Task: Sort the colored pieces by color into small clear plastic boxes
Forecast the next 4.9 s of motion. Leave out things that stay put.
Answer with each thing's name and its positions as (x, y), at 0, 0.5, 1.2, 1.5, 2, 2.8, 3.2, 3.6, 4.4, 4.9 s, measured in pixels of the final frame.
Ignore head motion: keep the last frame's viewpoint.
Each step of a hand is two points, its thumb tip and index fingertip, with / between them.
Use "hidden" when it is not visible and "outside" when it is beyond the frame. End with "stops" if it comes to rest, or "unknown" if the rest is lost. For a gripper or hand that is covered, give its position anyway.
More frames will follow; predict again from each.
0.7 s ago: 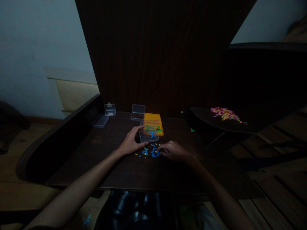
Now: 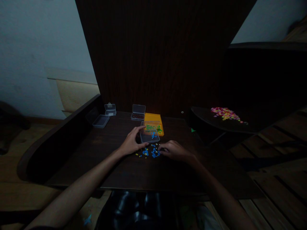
right hand: (160, 153)/(158, 153) (160, 152)/(158, 153) (161, 152)/(158, 153) (161, 152)/(159, 152) (163, 152)/(161, 150) (162, 150)/(161, 151) (162, 151)/(161, 151) (162, 152)/(161, 151) (160, 142)/(158, 141) (151, 138)/(151, 135)

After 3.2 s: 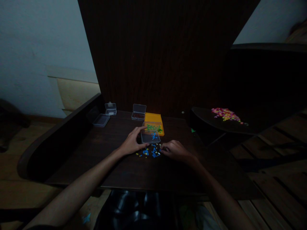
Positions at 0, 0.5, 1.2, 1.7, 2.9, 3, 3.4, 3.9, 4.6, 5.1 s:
right hand: (162, 151)/(161, 151) (162, 151)/(161, 151) (160, 142)/(158, 140) (152, 138)/(151, 135) (162, 146)/(160, 148) (163, 153)/(160, 153) (162, 155)/(159, 155) (161, 157)/(159, 157) (161, 155)/(161, 154) (161, 155)/(162, 153)

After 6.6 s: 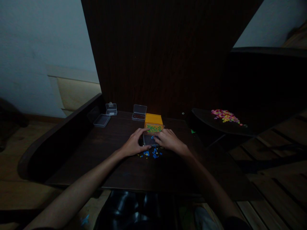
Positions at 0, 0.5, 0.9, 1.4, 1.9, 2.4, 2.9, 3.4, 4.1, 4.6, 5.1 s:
clear plastic box with blue pieces: (151, 137) (151, 135) (151, 135) (152, 137) (152, 137) (149, 134) (148, 132) (147, 132) (149, 136) stops
left hand: (150, 147)/(150, 130) (149, 144)/(148, 128) (149, 144)/(148, 128) (149, 146)/(149, 129) (150, 146)/(149, 129) (147, 142)/(146, 126) (146, 140)/(145, 124) (147, 139)/(144, 123) (148, 143)/(149, 128) stops
right hand: (155, 138)/(152, 134) (165, 149)/(163, 149) (163, 152)/(162, 153) (160, 139)/(159, 140) (160, 141)/(159, 142) (164, 144)/(163, 146) (156, 146)/(155, 146) (158, 146)/(157, 147) (152, 135)/(151, 134) stops

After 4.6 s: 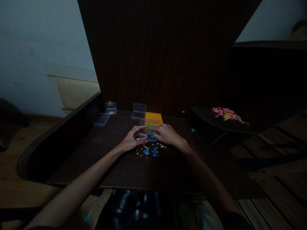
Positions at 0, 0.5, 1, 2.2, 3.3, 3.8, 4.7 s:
right hand: (154, 134)/(151, 133) (153, 135)/(149, 133) (153, 135)/(152, 136) (161, 146)/(158, 146) (157, 147)/(155, 147) (155, 136)/(154, 135) (159, 138)/(157, 139)

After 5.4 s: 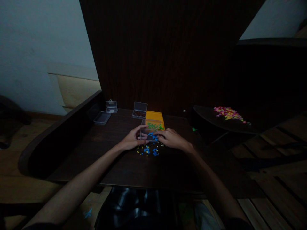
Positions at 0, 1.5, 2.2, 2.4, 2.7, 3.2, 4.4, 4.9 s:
right hand: (158, 137)/(152, 135) (158, 149)/(156, 150) (161, 150)/(158, 149) (162, 149)/(158, 149) (158, 148)/(157, 150) stops

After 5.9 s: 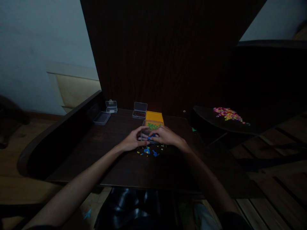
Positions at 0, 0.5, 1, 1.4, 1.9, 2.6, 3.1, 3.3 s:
right hand: (152, 139)/(149, 138) (159, 148)/(159, 148) (162, 155)/(160, 155) (159, 154)/(155, 154) (159, 157)/(155, 154) (159, 154)/(153, 154) (160, 155)/(157, 152) (159, 154)/(157, 153)

